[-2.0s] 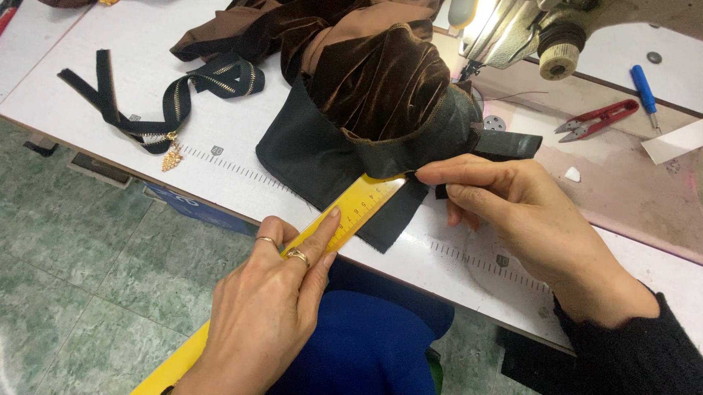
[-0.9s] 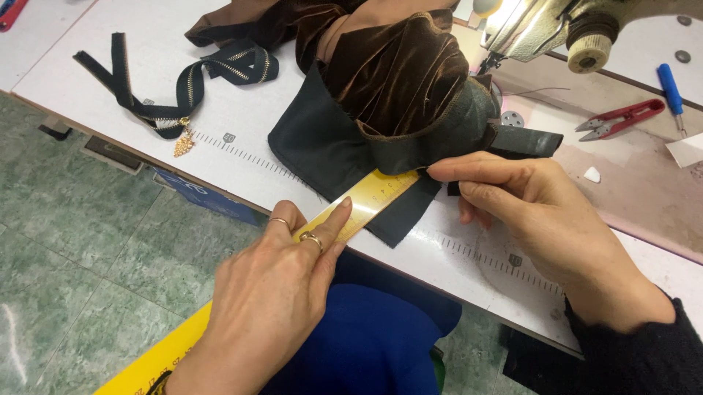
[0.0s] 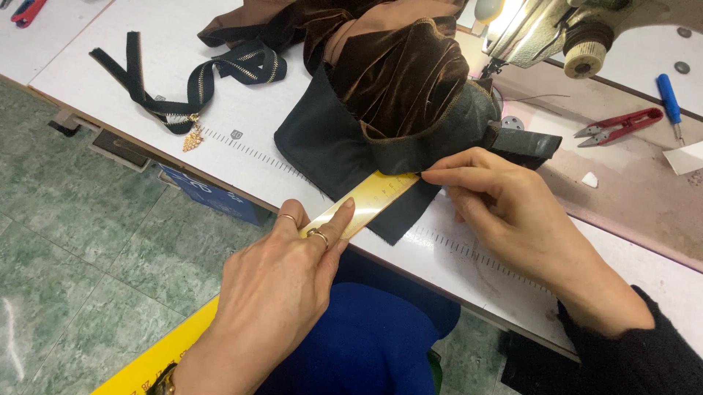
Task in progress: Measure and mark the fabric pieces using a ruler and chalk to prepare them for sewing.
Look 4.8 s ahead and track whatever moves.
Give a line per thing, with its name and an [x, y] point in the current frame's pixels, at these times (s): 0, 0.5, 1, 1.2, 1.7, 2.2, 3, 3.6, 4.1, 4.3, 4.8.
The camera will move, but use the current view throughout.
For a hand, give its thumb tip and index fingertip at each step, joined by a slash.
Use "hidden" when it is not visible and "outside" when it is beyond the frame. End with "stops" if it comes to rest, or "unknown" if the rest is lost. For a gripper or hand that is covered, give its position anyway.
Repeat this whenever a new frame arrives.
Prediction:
yellow plastic ruler: [333, 223] [334, 225] [256, 308] [268, 304] [303, 281] [299, 278] [291, 282] [280, 293] [288, 292] stops
small white tailor's chalk: [590, 180] [590, 180] [590, 180] [590, 180] [590, 180] [563, 220] [497, 237] hidden hidden hidden hidden
left hand: [343, 248]/[348, 205] [346, 246]/[352, 205] [332, 225]/[383, 207] [378, 223]/[402, 211] [361, 219]/[404, 209] [360, 219]/[407, 199] [372, 215]/[408, 198] [394, 220]/[388, 215] [388, 212]/[384, 219] [390, 215]/[386, 219] [393, 219]/[385, 222]
right hand: [457, 187]/[421, 181] [454, 201]/[418, 183] [461, 211]/[419, 191] [459, 219]/[419, 197] [626, 197]/[622, 202] [574, 223]/[578, 211] [501, 240]/[494, 228] [423, 261]/[412, 242] [399, 239]/[393, 230] [396, 245]/[392, 235] [391, 244]/[398, 238]

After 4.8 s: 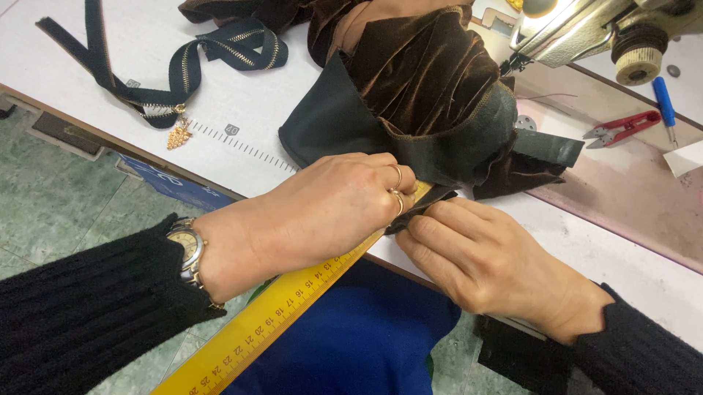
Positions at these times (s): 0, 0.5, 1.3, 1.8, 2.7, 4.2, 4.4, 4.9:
yellow plastic ruler: [286, 301] [289, 302] [293, 301] [291, 307] [290, 264] outside outside [697, 213]
small white tailor's chalk: hidden hidden hidden hidden [585, 179] [633, 202] stops
brown velvet garment with black collar: [406, 88] [406, 88] [406, 88] [406, 88] [406, 88] [442, 72] [432, 74] [431, 77]
left hand: [395, 215]/[387, 217] [394, 210]/[394, 221] [418, 209]/[399, 224] [407, 235]/[420, 206] [211, 294]/[296, 226] [361, 185]/[410, 169] [350, 177]/[382, 167] [363, 132]/[376, 125]
right hand: [405, 244]/[409, 236] [421, 215]/[452, 241] [447, 199]/[455, 209] [484, 192]/[483, 191] [587, 185]/[588, 178] outside [695, 275]/outside [671, 226]/[698, 191]

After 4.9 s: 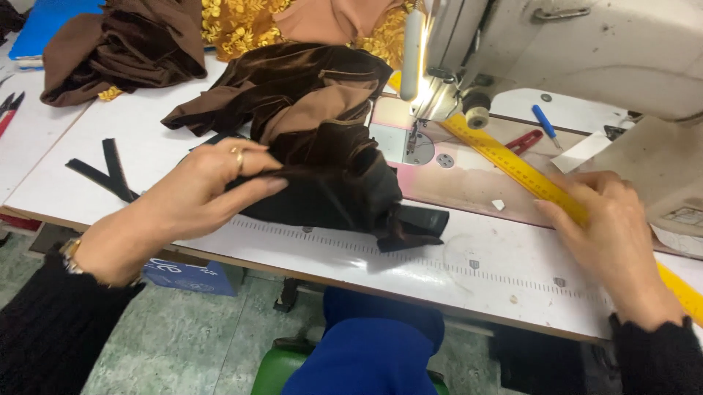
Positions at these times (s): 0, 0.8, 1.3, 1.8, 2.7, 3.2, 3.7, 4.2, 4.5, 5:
yellow plastic ruler: [549, 193] [532, 168] stops
brown velvet garment with black collar: [313, 143] [327, 187] [345, 195] [347, 169] [348, 138] [350, 141] [352, 140] [344, 141] stops
left hand: [277, 188]/[290, 181] [420, 179]/[415, 162] [419, 187]/[411, 145] [324, 176]/[363, 148] [381, 193]/[373, 198] [362, 205]/[378, 205] [366, 206]/[379, 205] [365, 205]/[380, 201] [354, 212]/[374, 204] [357, 208]/[360, 213]
right hand: [544, 207]/[554, 177] [432, 262]/[425, 284] [443, 224]/[445, 225] [419, 233]/[412, 236] [437, 245]/[417, 230] [441, 250]/[417, 232] [471, 242]/[433, 231] [448, 232]/[417, 232] [409, 229]/[383, 211] [410, 232]/[383, 221]

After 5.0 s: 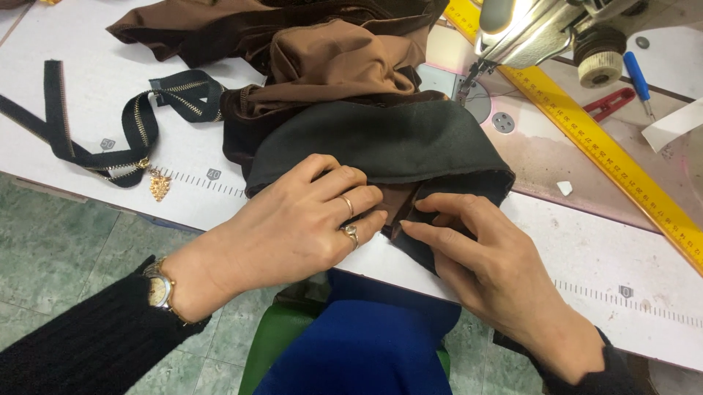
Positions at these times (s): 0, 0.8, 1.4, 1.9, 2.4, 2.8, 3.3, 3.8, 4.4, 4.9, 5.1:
small white tailor's chalk: [565, 188] [565, 188] [565, 188] [557, 188] [418, 228] [391, 229] [406, 230] [401, 229] [397, 231] [400, 235] [400, 237]
left hand: [372, 206]/[376, 213] [370, 235]/[376, 232] [360, 261]/[381, 241] [360, 266]/[381, 243] [370, 276]/[387, 244] [371, 277]/[388, 243] [374, 276]/[391, 241] [376, 277]/[392, 248] [374, 269]/[383, 239] [371, 263]/[376, 244] [374, 279]/[383, 256]
right hand: [440, 241]/[406, 224] [436, 241]/[401, 222] [572, 184]/[558, 178] [561, 190]/[568, 194] [425, 232]/[430, 234] [405, 234]/[403, 238] [419, 236]/[420, 242] [414, 232]/[416, 241] [410, 236]/[413, 242] stops

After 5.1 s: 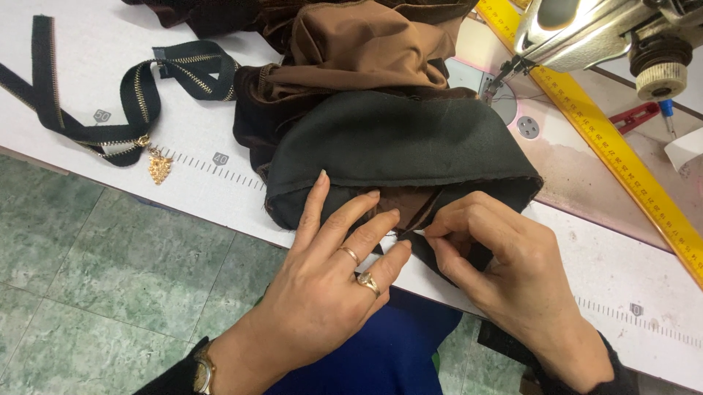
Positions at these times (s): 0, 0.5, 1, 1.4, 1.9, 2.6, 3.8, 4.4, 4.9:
yellow plastic ruler: [624, 166] [624, 166] [624, 166] [624, 166] [624, 166] [631, 194] [599, 339] [631, 167] [536, 252]
small white tailor's chalk: [420, 232] [421, 234] [421, 232] [415, 231] hidden hidden hidden [641, 324] [636, 315]
left hand: [386, 273]/[403, 250] [399, 259]/[408, 251] [389, 278]/[406, 248] [394, 266]/[404, 247] [395, 268]/[406, 241] [431, 263]/[439, 239] [514, 361]/[477, 315] [652, 358]/[674, 308] [423, 207]/[432, 200]
right hand: [434, 235]/[436, 240] [431, 237]/[437, 242] [431, 238]/[433, 240] [427, 236]/[430, 239] [544, 243]/[538, 223] [691, 191]/[694, 185] outside [644, 322]/[662, 323] [636, 314]/[636, 313]

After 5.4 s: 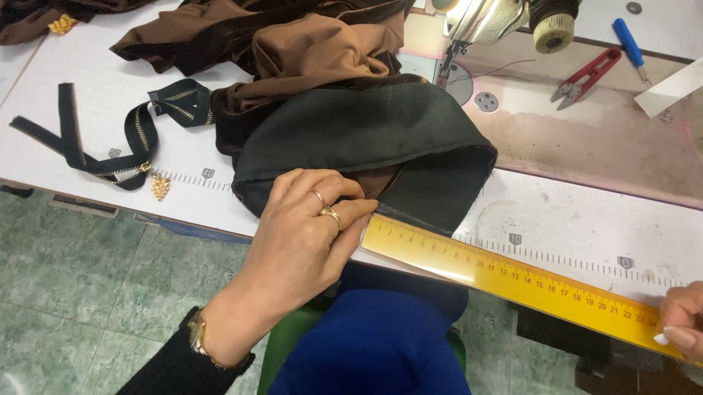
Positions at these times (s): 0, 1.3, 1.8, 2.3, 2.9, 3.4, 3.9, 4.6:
yellow plastic ruler: [538, 290] [532, 302] [543, 297] [552, 300] [550, 302] [555, 290] [561, 293] [500, 282]
small white tailor's chalk: [661, 339] [654, 358] [648, 358] [648, 361] [682, 363] hidden hidden [385, 199]
left hand: [370, 217]/[375, 204] [388, 220]/[377, 204] [388, 220]/[398, 216] [403, 257]/[416, 222] [409, 263]/[427, 223] [409, 261]/[421, 225] [407, 264]/[420, 225] [410, 260]/[403, 222]
right hand: [655, 328]/[672, 346] [654, 349]/[673, 369] [653, 352]/[656, 356] [652, 354]/[659, 364] [676, 355]/[695, 380] unknown

